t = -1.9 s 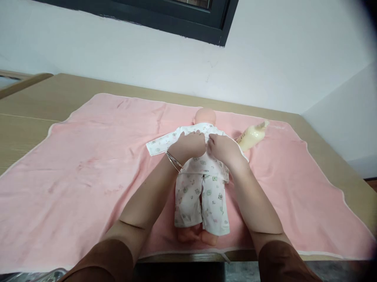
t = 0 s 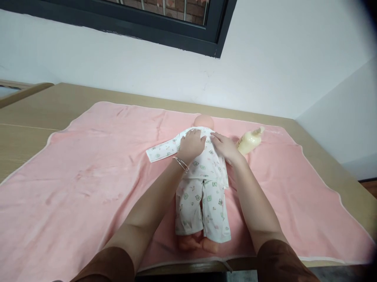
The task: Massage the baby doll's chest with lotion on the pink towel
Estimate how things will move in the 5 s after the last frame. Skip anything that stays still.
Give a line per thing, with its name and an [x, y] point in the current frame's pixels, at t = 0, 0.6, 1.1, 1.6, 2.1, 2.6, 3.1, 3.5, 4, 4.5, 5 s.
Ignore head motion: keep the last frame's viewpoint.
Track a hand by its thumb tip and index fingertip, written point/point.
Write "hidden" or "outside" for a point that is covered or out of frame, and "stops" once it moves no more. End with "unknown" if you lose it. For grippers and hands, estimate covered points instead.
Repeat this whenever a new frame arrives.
left hand: [205, 136]/[202, 136] [204, 138]/[201, 136] [205, 142]/[201, 144] [201, 137]/[200, 131] [201, 136]/[200, 131] [200, 136]/[200, 131] [194, 127]/[200, 131] [191, 122]/[199, 130] [198, 130]/[201, 131] [221, 166]/[221, 149] [256, 130]/[260, 136]
right hand: [212, 136]/[207, 137] [210, 138]/[206, 139] [210, 140]/[208, 147] [208, 137]/[205, 135] [209, 137]/[207, 133] [209, 136]/[207, 132] [198, 139]/[195, 131] [201, 140]/[202, 130] [200, 142]/[199, 132] [268, 122]/[269, 108] [260, 127]/[252, 123]

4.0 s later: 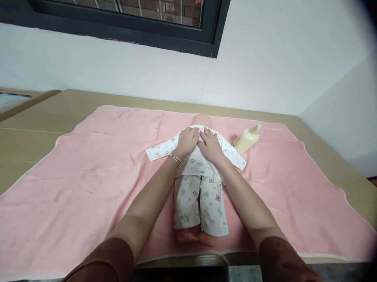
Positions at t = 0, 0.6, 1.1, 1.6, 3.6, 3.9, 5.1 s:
left hand: [196, 129]/[199, 130] [219, 164]/[219, 148] [252, 128]/[257, 133] [238, 132]/[248, 136] [196, 103]/[206, 87] [181, 107]/[197, 107] [194, 136]/[198, 139]
right hand: [198, 141]/[197, 132] [264, 119]/[265, 105] [256, 124]/[249, 121] [248, 126]/[245, 124] [196, 166]/[200, 120] [195, 142]/[191, 126] [202, 142]/[201, 134]

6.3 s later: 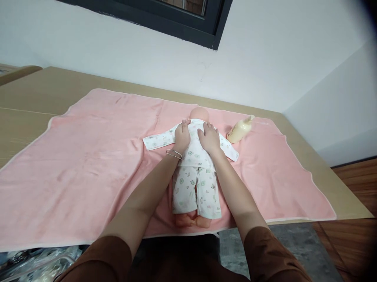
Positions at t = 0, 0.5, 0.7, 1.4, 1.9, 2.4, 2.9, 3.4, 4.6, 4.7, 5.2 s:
left hand: [182, 117]/[192, 122] [192, 127]/[195, 124] [192, 128]/[196, 124] [196, 132]/[196, 129] [198, 130]/[195, 124] [198, 132]/[196, 125] [194, 126]/[197, 129] [197, 129]/[195, 123] [198, 135]/[197, 133] [198, 134]/[197, 135] [198, 133]/[194, 125]
right hand: [199, 130]/[202, 124] [201, 129]/[200, 124] [202, 129]/[202, 132] [202, 130]/[202, 131] [201, 130]/[203, 129] [202, 130]/[205, 128] [203, 129]/[206, 125] [203, 130]/[206, 125] [204, 134]/[202, 134] [204, 135]/[202, 136] [204, 130]/[205, 124]

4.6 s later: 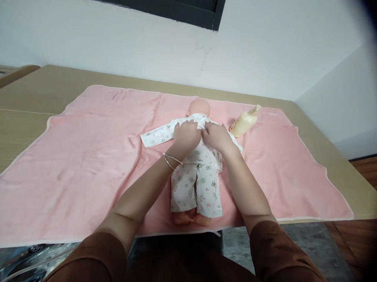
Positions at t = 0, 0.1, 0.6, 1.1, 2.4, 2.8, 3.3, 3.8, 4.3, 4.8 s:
left hand: [196, 129]/[196, 128] [196, 128]/[195, 130] [197, 127]/[193, 118] [195, 123]/[192, 116] [195, 124]/[193, 116] [195, 124]/[193, 116] [195, 124]/[193, 116] [195, 124]/[193, 116] [196, 125]/[196, 127] [198, 127]/[194, 117]
right hand: [203, 129]/[202, 128] [203, 129]/[201, 131] [203, 124]/[205, 117] [203, 124]/[205, 117] [203, 124]/[202, 117] [203, 124]/[202, 117] [202, 125]/[202, 117] [202, 125]/[202, 117] [202, 126]/[203, 124] [203, 124]/[204, 118]

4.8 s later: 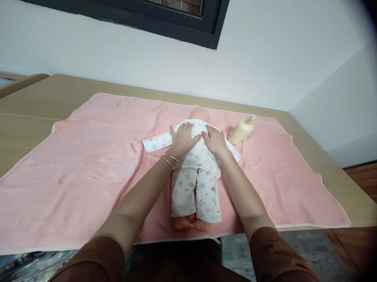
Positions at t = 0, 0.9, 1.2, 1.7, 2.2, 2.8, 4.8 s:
baby doll in white patterned pajamas: [196, 164] [197, 165] [197, 165] [197, 164] [196, 163] [200, 163] [181, 165]
left hand: [199, 134]/[195, 125] [199, 133]/[200, 137] [197, 134]/[196, 127] [188, 124]/[190, 120] [182, 117]/[186, 116] [195, 117]/[202, 116] unknown
right hand: [203, 131]/[205, 126] [203, 135]/[203, 132] [203, 133]/[205, 127] [206, 130]/[207, 122] [195, 135]/[195, 123] [212, 127]/[205, 115] [225, 169]/[232, 102]

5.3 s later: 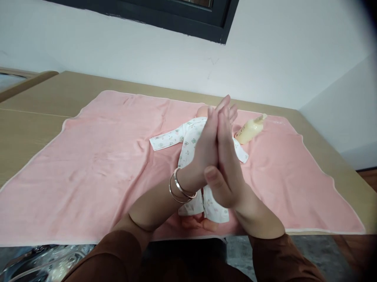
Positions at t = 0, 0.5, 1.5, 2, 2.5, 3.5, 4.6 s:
left hand: [225, 114]/[243, 102] [234, 111]/[236, 100] [193, 127]/[197, 119] [190, 119]/[199, 122] [206, 136]/[201, 121] [203, 127]/[203, 126] [203, 137]/[206, 139]
right hand: [209, 169]/[232, 106] [233, 140]/[224, 110] [203, 134]/[204, 123] [199, 138]/[194, 129] [213, 127]/[214, 122] [211, 129]/[209, 129] [213, 132]/[210, 136]

